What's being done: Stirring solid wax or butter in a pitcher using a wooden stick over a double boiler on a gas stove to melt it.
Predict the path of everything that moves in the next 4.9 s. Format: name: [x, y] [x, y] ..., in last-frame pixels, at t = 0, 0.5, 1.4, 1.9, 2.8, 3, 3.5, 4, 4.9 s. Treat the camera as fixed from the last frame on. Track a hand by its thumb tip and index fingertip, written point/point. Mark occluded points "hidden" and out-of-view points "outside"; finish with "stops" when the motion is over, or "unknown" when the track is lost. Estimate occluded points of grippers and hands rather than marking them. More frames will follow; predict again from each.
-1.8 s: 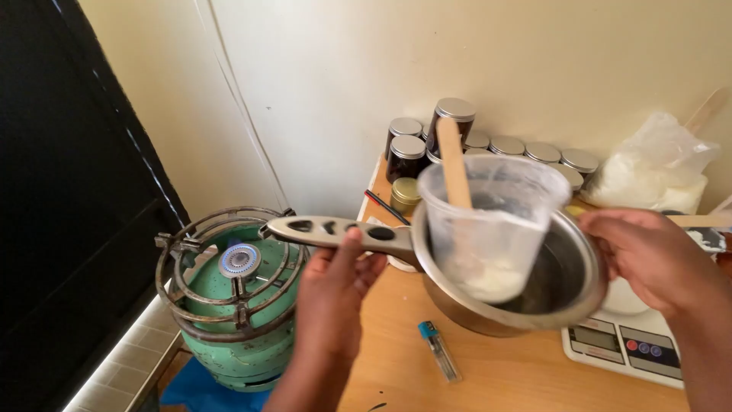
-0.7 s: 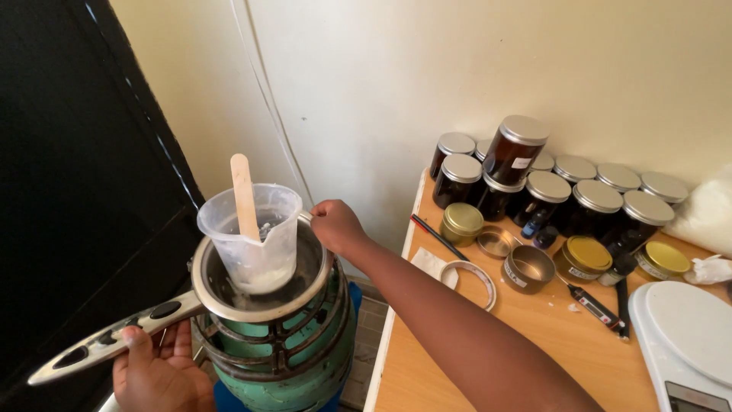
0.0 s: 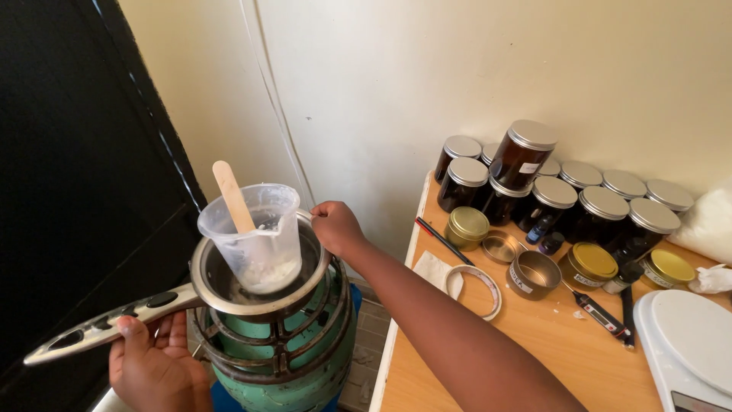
clear plastic pitcher: [255, 238] [253, 236] [254, 236] [265, 233] [285, 230] [285, 232] [277, 232] [275, 234] [277, 239]
wooden stirring stick: [237, 206] [228, 209] [235, 220] [235, 220] [252, 255] [270, 255] [312, 257] [303, 249] [296, 249]
left hand: [124, 316]/[133, 312] [117, 317]/[129, 312] [226, 316]/[168, 339] [206, 265]/[163, 250] [229, 257]/[211, 243] [234, 275]/[225, 258] [236, 286]/[225, 257] [234, 277]/[230, 260] [236, 287]/[235, 267]
right hand: [317, 221]/[307, 229] [312, 219]/[305, 222] [275, 254]/[271, 234] [312, 259]/[302, 252] [226, 272]/[229, 220] [261, 244]/[249, 245] [312, 249]/[304, 236] [303, 259]/[294, 241] [300, 260]/[290, 244]

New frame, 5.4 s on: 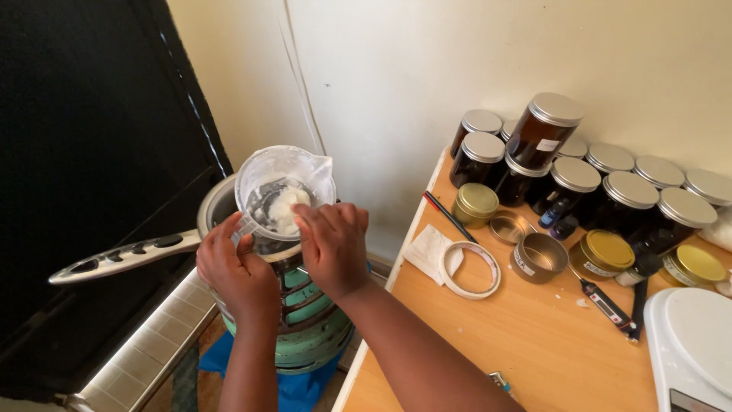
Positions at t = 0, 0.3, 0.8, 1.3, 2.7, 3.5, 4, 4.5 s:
wooden stirring stick: [299, 207] [312, 206] [301, 201] [305, 209] [285, 218] [305, 204] [309, 198] [304, 197]
left hand: [243, 234]/[241, 217] [244, 234]/[242, 218] [243, 234]/[241, 220] [240, 232]/[237, 221] [247, 238]/[244, 224] [243, 255]/[242, 225] [242, 255]/[242, 224] [232, 220]/[225, 208]
right hand: [299, 223]/[295, 210] [315, 211]/[308, 202] [306, 215]/[299, 202] [307, 217]/[296, 204] [292, 225]/[282, 212] [313, 215]/[306, 200] [311, 210]/[303, 194] [314, 208]/[306, 192]

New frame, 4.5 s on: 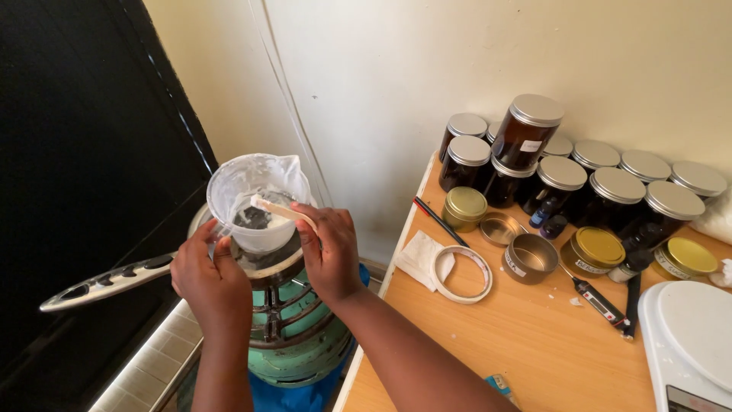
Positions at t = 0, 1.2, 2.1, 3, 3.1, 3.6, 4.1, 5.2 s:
clear plastic pitcher: [257, 204] [252, 223] [245, 222] [254, 222] [255, 222] [254, 223] [252, 226] [243, 220]
wooden stirring stick: [285, 212] [274, 234] [260, 222] [279, 237] [280, 239] [264, 237] [283, 222] [288, 211]
left hand: [222, 237]/[213, 225] [222, 259]/[213, 238] [220, 274]/[209, 256] [221, 279]/[216, 254] [220, 281]/[218, 254] [216, 286]/[215, 254] [214, 290]/[214, 257] [218, 271]/[206, 253]
right hand: [301, 221]/[291, 205] [281, 233]/[277, 221] [272, 251]/[261, 238] [298, 227]/[284, 224] [290, 231]/[281, 232] [281, 234]/[270, 226] [300, 224]/[291, 214] [324, 195]/[308, 197]

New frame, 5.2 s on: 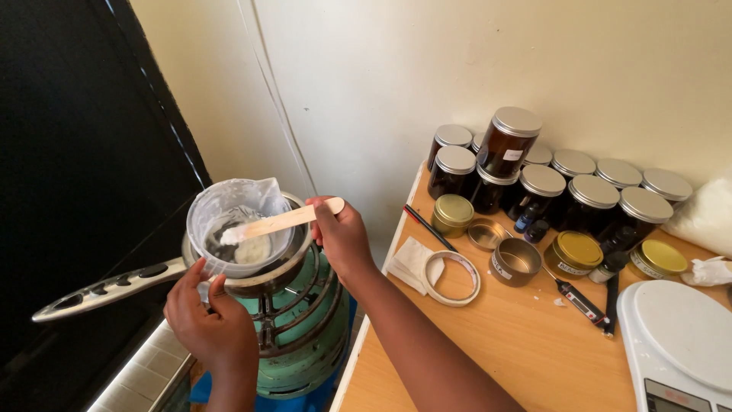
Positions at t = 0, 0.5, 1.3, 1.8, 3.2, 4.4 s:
wooden stirring stick: [284, 220] [275, 188] [285, 126] [277, 165] [293, 159] [288, 175]
left hand: [215, 279]/[203, 261] [199, 286]/[202, 256] [194, 292]/[202, 255] [197, 289]/[203, 255] [202, 286]/[204, 255] [204, 293]/[206, 258]
right hand: [320, 204]/[304, 206] [286, 153]/[274, 168] [290, 80]/[291, 101] [281, 131]/[270, 141] [298, 132]/[295, 147] [293, 149]/[291, 162]

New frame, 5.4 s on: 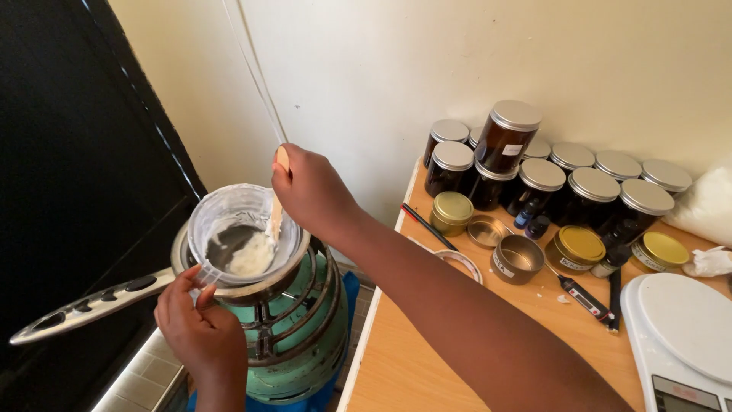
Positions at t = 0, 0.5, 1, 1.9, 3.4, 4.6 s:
clear plastic pitcher: [242, 233] [246, 239] [246, 237] [238, 241] [228, 242] [235, 242]
wooden stirring stick: [278, 199] [236, 202] [248, 209] [269, 253] [265, 236] [265, 236]
left hand: [200, 300]/[201, 271] [202, 313]/[203, 273] [205, 316]/[204, 275] [205, 319]/[198, 283] [188, 290]/[181, 271] [204, 299]/[195, 272]
right hand: [281, 167]/[287, 181] [225, 176]/[223, 187] [252, 200]/[239, 198] [280, 263]/[259, 255] [270, 260]/[258, 225] [285, 254]/[272, 238]

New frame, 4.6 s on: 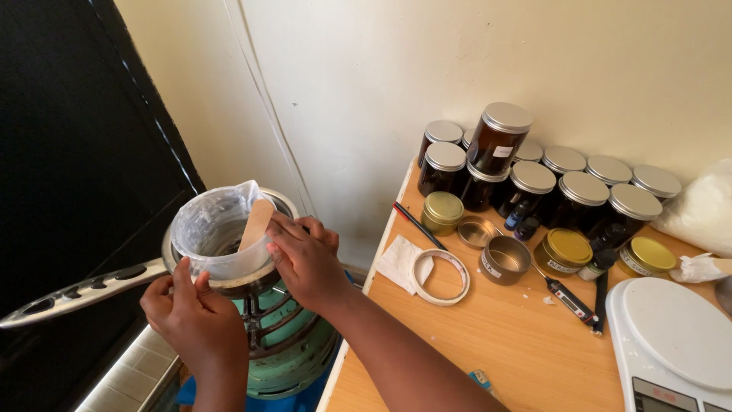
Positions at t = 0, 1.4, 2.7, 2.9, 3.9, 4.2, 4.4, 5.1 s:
clear plastic pitcher: [225, 233] [225, 233] [220, 225] [231, 229] [221, 232] [205, 232] [208, 231] [221, 229]
wooden stirring stick: [255, 227] [255, 227] [253, 244] [254, 254] [265, 245] [215, 253] stops
left hand: [193, 288]/[185, 261] [200, 280]/[188, 260] [203, 282]/[188, 266] [202, 288]/[193, 269] [185, 302]/[178, 275] [177, 301]/[165, 281] [182, 298]/[168, 280] [191, 287]/[178, 287]
right hand: [274, 246]/[263, 231] [273, 247]/[264, 233] [266, 251]/[260, 226] [262, 254]/[258, 229] [259, 259]/[260, 230] [255, 264]/[239, 233] [253, 265]/[242, 228] [256, 257]/[247, 224]

